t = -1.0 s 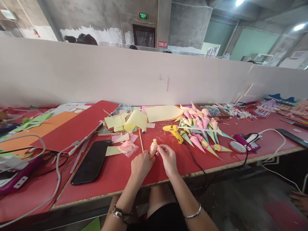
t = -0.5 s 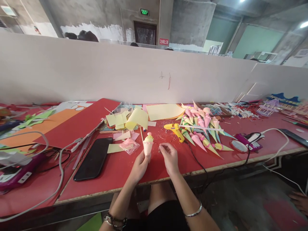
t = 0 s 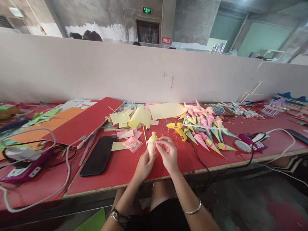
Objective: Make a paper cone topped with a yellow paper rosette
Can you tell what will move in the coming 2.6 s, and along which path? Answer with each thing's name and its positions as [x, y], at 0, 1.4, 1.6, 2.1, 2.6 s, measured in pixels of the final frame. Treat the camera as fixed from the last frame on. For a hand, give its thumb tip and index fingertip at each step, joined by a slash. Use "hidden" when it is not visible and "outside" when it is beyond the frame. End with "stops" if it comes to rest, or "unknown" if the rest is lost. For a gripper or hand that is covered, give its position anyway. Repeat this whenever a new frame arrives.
left hand: [155, 152]/[157, 147] [158, 155]/[159, 154] [158, 155]/[159, 157] [158, 156]/[158, 160] [159, 156]/[157, 162]
right hand: [158, 145]/[156, 144] [154, 146]/[156, 134] [155, 146]/[152, 137] stops

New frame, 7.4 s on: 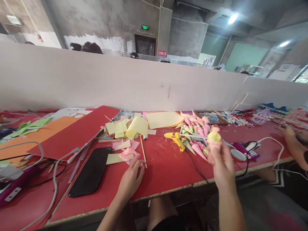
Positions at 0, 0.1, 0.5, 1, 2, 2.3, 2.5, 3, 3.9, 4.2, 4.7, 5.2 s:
paper cone with yellow rosette: [214, 139] [215, 142] [219, 159] [263, 156] [201, 116] [198, 116] stops
small plastic bag of pink clay: [129, 155] [129, 155] [129, 155] [129, 155] [129, 155] [129, 155] [129, 155] [129, 155] [133, 159] [133, 161] [132, 159] [137, 166]
left hand: [143, 166]/[145, 168] [143, 166]/[146, 167] [144, 166]/[146, 167] [144, 166]/[146, 168] [144, 166]/[146, 168] [145, 167]/[148, 166] [145, 167]/[147, 164] [146, 167]/[143, 155] [133, 167]/[139, 152] [135, 172]/[140, 155] [134, 165]/[137, 153] [140, 174]/[143, 156]

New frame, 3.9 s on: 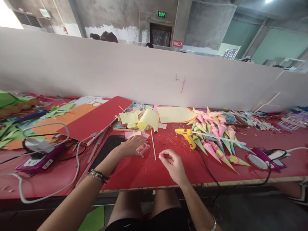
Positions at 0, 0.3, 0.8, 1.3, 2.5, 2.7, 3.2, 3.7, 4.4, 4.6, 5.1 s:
small plastic bag of pink clay: [142, 148] [143, 151] [142, 148] [147, 156] [144, 159] [141, 151] [140, 145] [131, 146] stops
pale yellow paper sheet: [149, 119] [149, 119] [149, 119] [149, 119] [149, 119] [149, 119] [145, 115] [172, 171] [170, 173] [169, 177] [168, 163]
left hand: [142, 156]/[148, 143] [144, 161]/[149, 146] [143, 155]/[147, 144] [149, 164]/[153, 148] [149, 162]/[154, 149] [145, 151]/[147, 143] [144, 150]/[143, 138] [151, 168]/[157, 150] [152, 196]/[167, 176] [154, 187]/[166, 179] [157, 167]/[151, 178]
right hand: [161, 156]/[160, 156] [157, 154]/[157, 154] [155, 152]/[156, 150] [158, 154]/[158, 153] [148, 163]/[143, 168] [153, 135]/[145, 135] [154, 117]/[152, 107] [186, 171]/[181, 159] [189, 177]/[182, 174] [188, 181]/[182, 177] [182, 164]/[185, 175]

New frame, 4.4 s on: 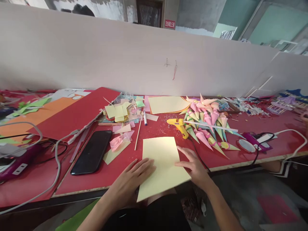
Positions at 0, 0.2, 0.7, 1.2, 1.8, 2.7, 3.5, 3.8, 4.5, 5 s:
pale yellow paper sheet: [161, 166] [160, 169] [159, 155] [158, 155] [158, 152] [158, 153] [157, 154] [158, 152] [159, 154] [155, 163]
left hand: [143, 190]/[157, 169] [144, 182]/[156, 172] [147, 162]/[141, 173] [145, 159]/[140, 172] [160, 162]/[166, 155] [170, 182]/[171, 157] [135, 201]/[149, 171] [132, 199]/[150, 171] [134, 187]/[145, 173] [150, 168]/[145, 169]
right hand: [180, 168]/[173, 165] [179, 172]/[173, 169] [174, 156]/[177, 166] [171, 151]/[178, 161] [171, 153]/[177, 161] [173, 153]/[176, 160] [173, 151]/[176, 155] [155, 178]/[149, 168] [186, 168]/[180, 162] [159, 171]/[153, 168]

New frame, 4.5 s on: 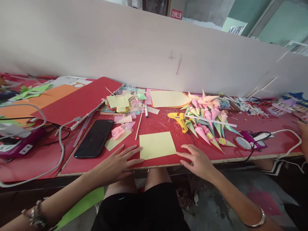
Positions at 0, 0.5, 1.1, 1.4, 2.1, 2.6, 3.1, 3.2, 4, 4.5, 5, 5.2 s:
pale yellow paper sheet: [157, 145] [153, 152] [153, 147] [151, 143] [153, 155] [156, 153] [151, 151] [154, 153] [153, 146] [155, 149] [157, 136] [155, 143]
left hand: [133, 173]/[144, 161] [148, 156]/[144, 157] [142, 144]/[146, 142] [141, 140]/[149, 135] [142, 132]/[139, 137] [155, 141]/[146, 145] unknown
right hand: [182, 158]/[177, 153] [157, 158]/[152, 156] [172, 133]/[169, 137] [170, 136]/[166, 138] [157, 138]/[161, 144] [160, 139]/[162, 142] [175, 132]/[172, 133] [169, 136]/[165, 136] [146, 164]/[157, 147] [147, 169]/[155, 150] [173, 130]/[172, 134] [169, 136]/[167, 140]

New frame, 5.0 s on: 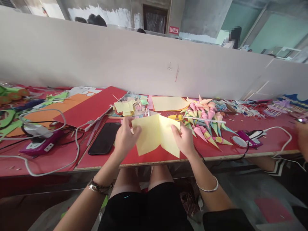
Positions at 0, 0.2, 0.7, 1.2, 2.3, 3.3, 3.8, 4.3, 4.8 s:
pale yellow paper sheet: [158, 133] [157, 138] [158, 145] [155, 145] [167, 130] [171, 136] [197, 133] [165, 141] [160, 142]
pale yellow paper half-sheet: hidden hidden hidden hidden [139, 132] [136, 137] [114, 131] [132, 129] [132, 130]
left hand: [139, 128]/[138, 121] [144, 123]/[145, 114] [149, 119]/[140, 130] [148, 121]/[140, 132] [135, 129]/[139, 132] [125, 132]/[124, 148] [100, 127]/[103, 141] [127, 121]/[118, 116] [155, 150]/[157, 139]
right hand: [172, 127]/[171, 131] [168, 131]/[167, 135] [176, 127]/[177, 135] [174, 128]/[181, 139] [179, 132]/[177, 129] [183, 133]/[177, 132] [206, 131]/[198, 130] [174, 135]/[173, 134] [169, 157]/[164, 145]

